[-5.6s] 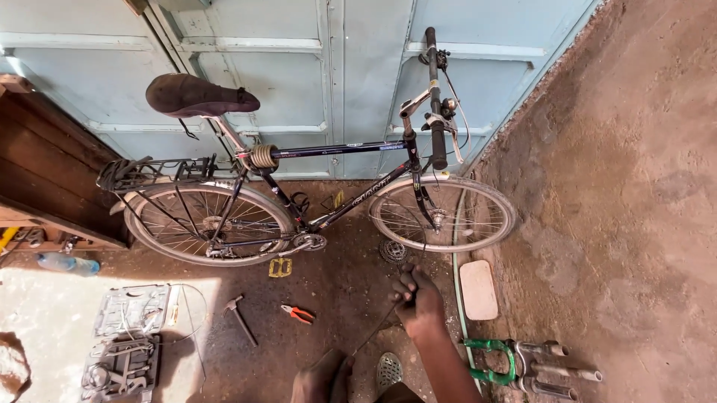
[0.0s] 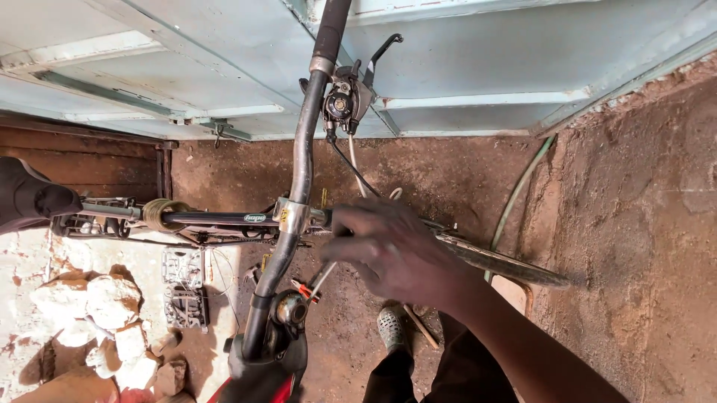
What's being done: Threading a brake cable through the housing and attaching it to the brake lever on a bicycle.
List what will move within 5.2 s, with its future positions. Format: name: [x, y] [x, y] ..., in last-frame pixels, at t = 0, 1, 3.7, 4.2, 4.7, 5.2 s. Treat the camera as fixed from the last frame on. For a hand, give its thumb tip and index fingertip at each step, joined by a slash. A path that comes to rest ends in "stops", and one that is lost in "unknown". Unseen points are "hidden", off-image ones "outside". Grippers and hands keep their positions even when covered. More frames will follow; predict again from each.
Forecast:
dark blue bicycle: hidden [196, 338] hidden [297, 291] [292, 276] [298, 271]
black brake cable housing: hidden [397, 264] [437, 245] [428, 263] [431, 257] [421, 273]
right hand: [355, 259]/[319, 259] [309, 272]/[306, 272] [336, 312]/[334, 294] [339, 307]/[335, 306] [334, 309]/[324, 309] [334, 318]/[347, 282]

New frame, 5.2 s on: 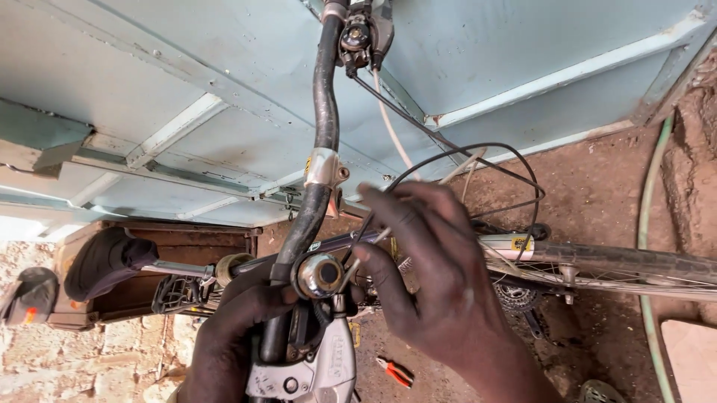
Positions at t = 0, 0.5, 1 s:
dark blue bicycle: [330, 246] [324, 253] [321, 263]
black brake cable housing: [476, 146] [433, 149] [450, 149]
left hand: [281, 306]/[295, 278] [285, 288]/[301, 279] [293, 287]/[297, 299]
right hand: [357, 249]/[367, 188] [432, 173]/[420, 140] [459, 149]/[447, 150]

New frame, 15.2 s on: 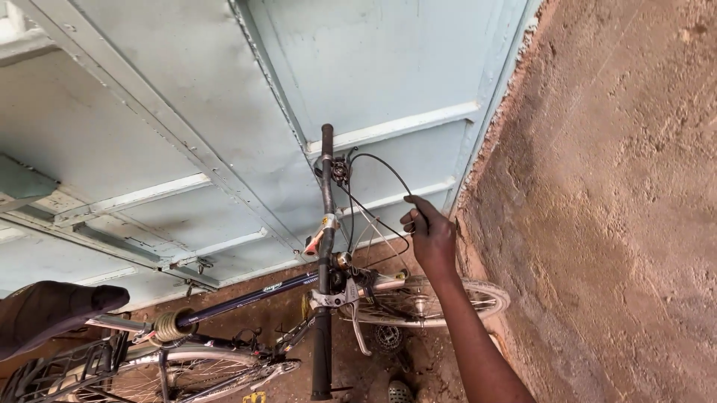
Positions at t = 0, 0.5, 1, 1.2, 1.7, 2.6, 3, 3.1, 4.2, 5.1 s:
black brake cable housing: [367, 156] [340, 147] [354, 186] [357, 191] [355, 203] [366, 240] [371, 219] [373, 216] [377, 211] [377, 211]
right hand: [416, 211]/[406, 199] [363, 178]/[352, 172] [360, 204]/[356, 196] [365, 205]/[366, 196] [362, 238]/[361, 238] [435, 307]/[396, 313] [452, 316]/[452, 327] [437, 324]/[441, 320] [389, 281]/[401, 253] [435, 299]/[434, 287]

